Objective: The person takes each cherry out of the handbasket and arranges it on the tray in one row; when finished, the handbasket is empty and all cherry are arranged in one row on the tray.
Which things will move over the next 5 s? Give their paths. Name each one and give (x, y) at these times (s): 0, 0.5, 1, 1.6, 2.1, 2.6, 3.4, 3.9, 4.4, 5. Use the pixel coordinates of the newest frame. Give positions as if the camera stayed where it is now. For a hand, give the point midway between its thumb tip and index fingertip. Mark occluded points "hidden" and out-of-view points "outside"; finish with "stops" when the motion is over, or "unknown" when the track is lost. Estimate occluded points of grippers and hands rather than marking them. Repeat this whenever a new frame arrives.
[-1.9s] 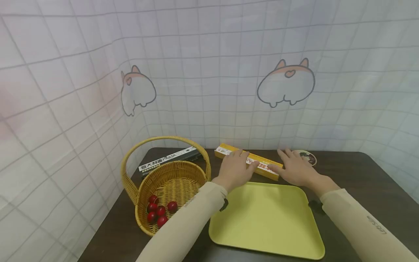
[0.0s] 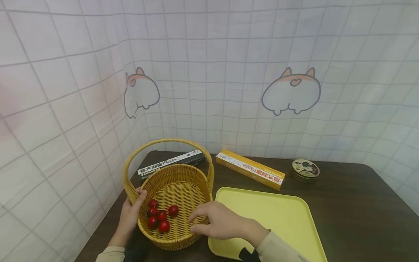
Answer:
red cherry: (174, 210) (174, 211) (176, 216) (184, 210) (214, 200) (240, 189) (230, 206) (224, 209) (223, 210) hidden
left hand: (146, 187) (147, 189) (145, 187) (145, 187) (145, 188) (148, 190) (146, 194) (147, 194) (148, 194) (152, 194)
right hand: (189, 222) (173, 207) (176, 215) (180, 209) (209, 199) (234, 189) (226, 206) (220, 208) (220, 199) (194, 204)

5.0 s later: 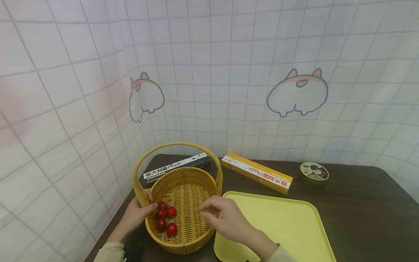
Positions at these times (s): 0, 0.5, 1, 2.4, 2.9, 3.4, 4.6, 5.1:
yellow wicker handbasket: (182, 207) (186, 207) (192, 209) stops
red cherry: (172, 229) (172, 229) (172, 229) (172, 229) (174, 236) (187, 225) (253, 201) (252, 209)
left hand: (157, 198) (160, 199) (166, 198) stops
right hand: (200, 209) (193, 209) (185, 214) (178, 224) (174, 235) (186, 225) (247, 203) (248, 207)

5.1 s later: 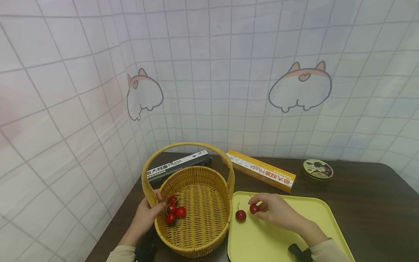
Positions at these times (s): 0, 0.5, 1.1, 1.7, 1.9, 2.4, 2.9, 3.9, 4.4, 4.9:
red cherry: (181, 212) (181, 212) (181, 212) (181, 212) (181, 212) (181, 212) (181, 212) (185, 217) (193, 218) (217, 209)
right hand: (250, 207) (248, 211) (247, 214) (248, 213) (248, 209) (230, 210) (188, 214) (183, 215) (190, 216) (214, 210)

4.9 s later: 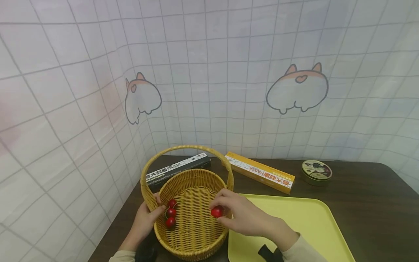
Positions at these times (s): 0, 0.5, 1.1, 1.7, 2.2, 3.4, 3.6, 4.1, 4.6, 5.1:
red cherry: (217, 212) (250, 207) (268, 211) (268, 216) (264, 216) stops
right hand: (213, 212) (245, 208) (264, 210) (262, 214) (258, 211) (258, 212) (259, 211) (259, 199) (212, 211) (180, 218)

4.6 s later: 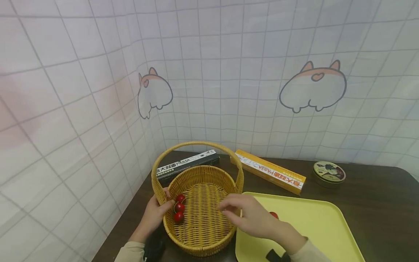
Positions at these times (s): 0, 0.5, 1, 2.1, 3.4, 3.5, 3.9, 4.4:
red cherry: (179, 217) (179, 217) (179, 217) (181, 232) (272, 203) (281, 202) (291, 210) (290, 214)
right hand: (220, 208) (188, 213) (180, 214) (180, 228) (268, 202) (275, 203) (285, 209) (285, 212)

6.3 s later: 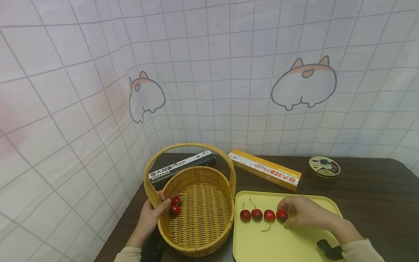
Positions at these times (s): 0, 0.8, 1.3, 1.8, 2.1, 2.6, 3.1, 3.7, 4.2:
right hand: (278, 215) (277, 210) (270, 199) (229, 209) (203, 213) (182, 217) (169, 206) (174, 202) (174, 210)

